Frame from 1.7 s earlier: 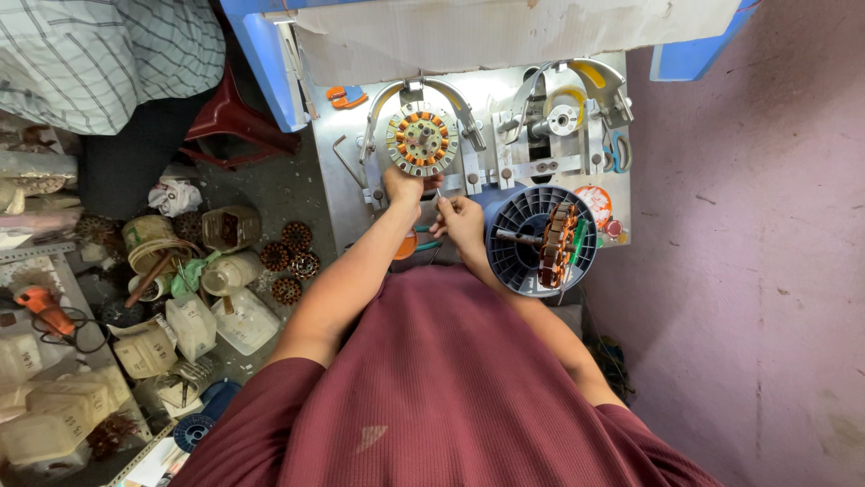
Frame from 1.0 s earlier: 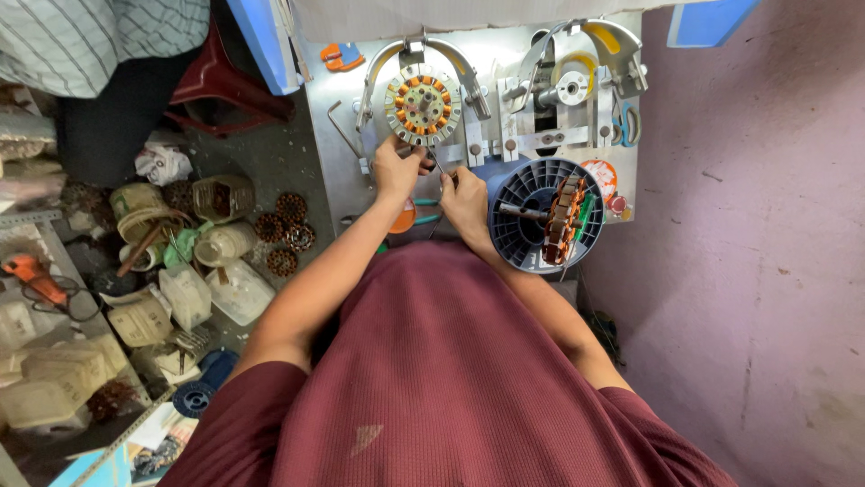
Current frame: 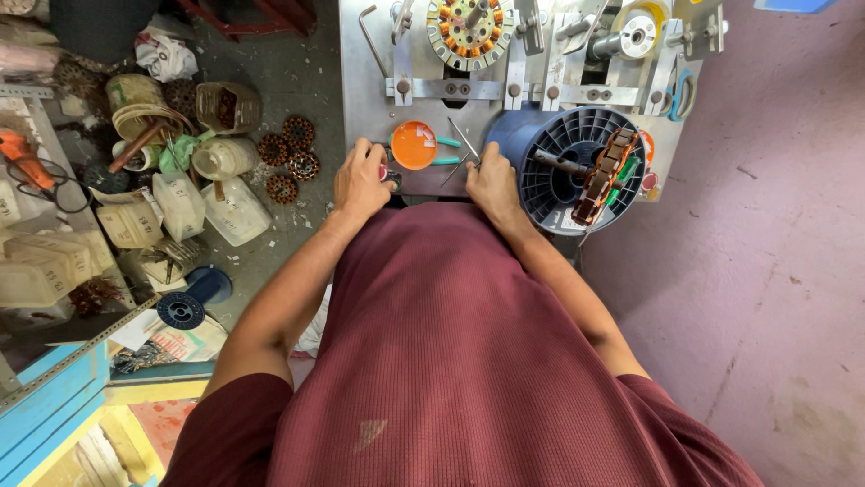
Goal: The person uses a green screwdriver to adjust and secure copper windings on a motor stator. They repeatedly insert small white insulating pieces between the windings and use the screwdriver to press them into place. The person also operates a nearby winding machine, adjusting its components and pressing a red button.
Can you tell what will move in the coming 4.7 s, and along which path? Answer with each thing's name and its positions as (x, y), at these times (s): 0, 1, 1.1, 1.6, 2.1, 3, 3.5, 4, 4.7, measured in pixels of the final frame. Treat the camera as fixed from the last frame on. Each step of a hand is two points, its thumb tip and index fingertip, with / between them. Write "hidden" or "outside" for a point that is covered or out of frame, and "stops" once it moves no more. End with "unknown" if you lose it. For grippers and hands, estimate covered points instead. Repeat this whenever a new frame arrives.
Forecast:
copper-wound stator with white insulation: (470, 27) (470, 27) (470, 27) (495, 1) (492, 7) (487, 15) (468, 52) (467, 9) (467, 9)
left hand: (395, 185)/(383, 163) (400, 148)/(384, 132) (447, 97)/(435, 52) (509, 44)/outside (509, 42)/outside (508, 47)/outside unknown
right hand: (469, 161)/(484, 157) (463, 94)/(474, 83) (463, 61)/(476, 48) (486, 28)/(490, 18) (485, 28)/(487, 20) (473, 32)/(475, 24) (458, 66)/(475, 50) (463, 118)/(467, 107) (470, 106)/(457, 98)

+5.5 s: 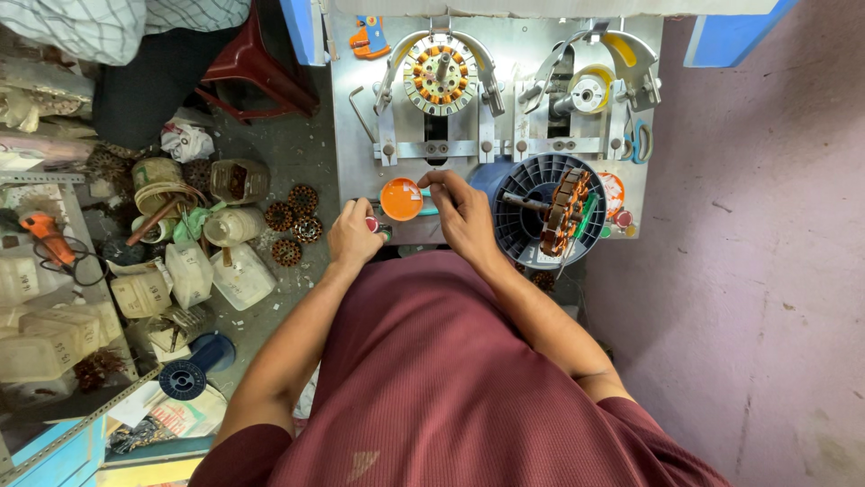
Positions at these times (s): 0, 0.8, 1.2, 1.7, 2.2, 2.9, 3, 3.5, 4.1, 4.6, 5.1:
left hand: (384, 232)/(368, 214) (421, 142)/(426, 139) (422, 153)/(425, 152) (400, 175)/(404, 172) (391, 191)/(395, 188) (372, 175)/(377, 171) (346, 203)/(353, 198) (121, 253)/(169, 259) (86, 247)/(135, 256) (200, 233)/(261, 221) (344, 218)/(364, 209)
right hand: (434, 184)/(424, 181) (435, 188)/(428, 187) (419, 188)/(413, 183) (425, 45)/(426, 42) (399, 75)/(401, 75) (403, 49)/(407, 50) (426, 26)/(431, 28) (431, 14)/(437, 16) (439, 41)/(441, 49) (422, 60)/(425, 63) (439, 112)/(444, 111)

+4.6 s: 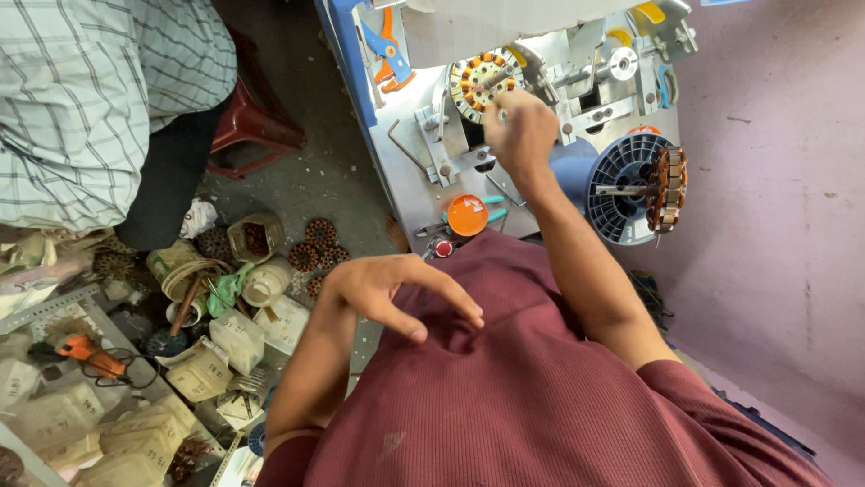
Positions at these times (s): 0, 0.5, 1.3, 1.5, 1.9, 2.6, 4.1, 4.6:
left hand: (419, 342)/(471, 314) (484, 270)/(495, 254) (511, 146)/(515, 137) (497, 115)/(498, 111) (485, 107)/(485, 101) (473, 100)/(481, 97) (480, 102)/(478, 96) (525, 139)/(521, 133)
right hand: (499, 93)/(501, 95) (510, 133)/(514, 130) (528, 166)/(526, 162) (522, 142)/(523, 138) (516, 144)/(516, 136) (520, 139)/(522, 129) (523, 124)/(509, 142) (524, 183)/(527, 194)

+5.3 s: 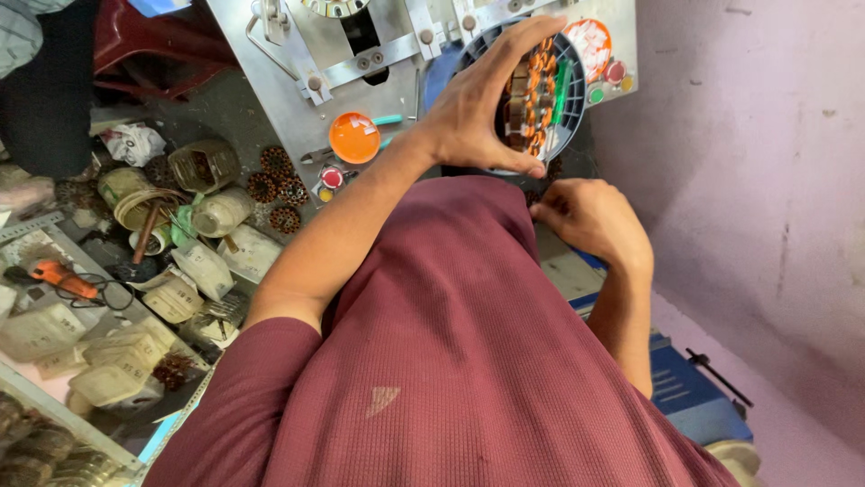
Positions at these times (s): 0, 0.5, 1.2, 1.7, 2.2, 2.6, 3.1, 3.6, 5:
green-handled screwdriver: (560, 99) (554, 79) (726, 83) (621, 132) (608, 122) (657, 77) (615, 77) (578, 107) (628, 98)
copper-wound stator with dark rim: (531, 103) (526, 106) (524, 80) (513, 78) (508, 73) (506, 70) (502, 74) (491, 66) (514, 64)
left hand: (538, 170)/(548, 26) (550, 153)/(533, 40) (511, 102)/(532, 54) (508, 83)/(514, 47) (506, 90)/(519, 44) (510, 84)/(524, 45) (510, 97)/(525, 62) (496, 88)/(512, 44) (380, 93)/(375, 86)
right hand: (533, 204)/(549, 200) (558, 100)/(558, 31) (633, 81)/(786, 57) (552, 95)/(622, 107) (536, 84)/(580, 103) (561, 50)/(645, 28) (538, 66)/outside (528, 79)/(533, 37) (612, 58)/(634, 44)

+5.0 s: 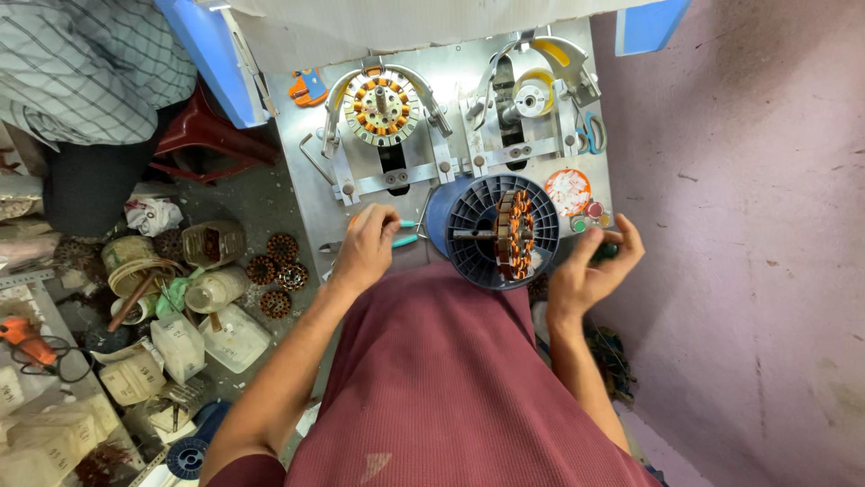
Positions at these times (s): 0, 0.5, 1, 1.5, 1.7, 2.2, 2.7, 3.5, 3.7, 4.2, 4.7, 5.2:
green-handled screwdriver: (601, 252) (566, 282) (541, 271) (565, 272) (545, 271) (530, 277) (513, 264) (552, 220) (548, 221) (585, 235) (510, 285) (498, 282)
small white insulating piece: hidden (507, 253) (502, 253) (528, 241) (518, 240) (511, 236) (497, 234) hidden hidden hidden hidden hidden
left hand: (397, 224)/(394, 218) (501, 255)/(498, 239) (494, 254)/(491, 244) (491, 236)/(498, 203) (490, 238)/(511, 207) (497, 246)/(507, 216) (494, 239)/(508, 217) (486, 257)/(508, 204) (489, 253)/(504, 197) (478, 231)/(499, 207) (489, 239)/(500, 210) (496, 245)/(501, 224)
right hand: (586, 226)/(603, 218) (512, 255)/(522, 248) (511, 250)/(513, 243) (536, 245)/(542, 240) (522, 249)/(530, 243) (516, 239)/(518, 236) (508, 239)/(503, 234) (512, 239)/(525, 231) (513, 235)/(527, 214) (570, 229)/(628, 215) (512, 270)/(509, 292) (502, 265)/(483, 290)

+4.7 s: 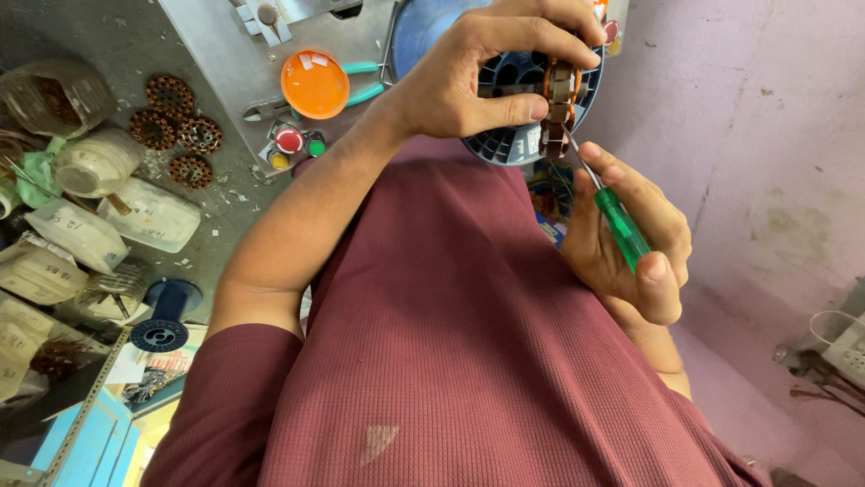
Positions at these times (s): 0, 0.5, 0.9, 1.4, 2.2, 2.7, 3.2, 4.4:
green-handled screwdriver: (614, 214) (592, 208) (653, 185) (678, 151) (663, 130) (633, 109) (699, 139) (666, 138)
copper-wound stator with dark rim: (561, 100) (561, 99) (560, 98) (551, 99) (546, 111) (540, 106) (539, 96) (539, 96)
left hand: (547, 117)/(582, 70) (554, 126)/(570, 92) (553, 128)/(571, 89) (539, 122)/(575, 84) (546, 125)/(570, 89) (534, 123)/(564, 88) (363, 56)/(355, 47) (302, 92)/(305, 72)
right hand: (588, 172)/(655, 253) (572, 162)/(604, 248) (622, 146)/(692, 209) (617, 123)/(717, 141) (599, 109)/(753, 101) (578, 116)/(664, 81) (662, 131)/(752, 80) (633, 128)/(683, 68)

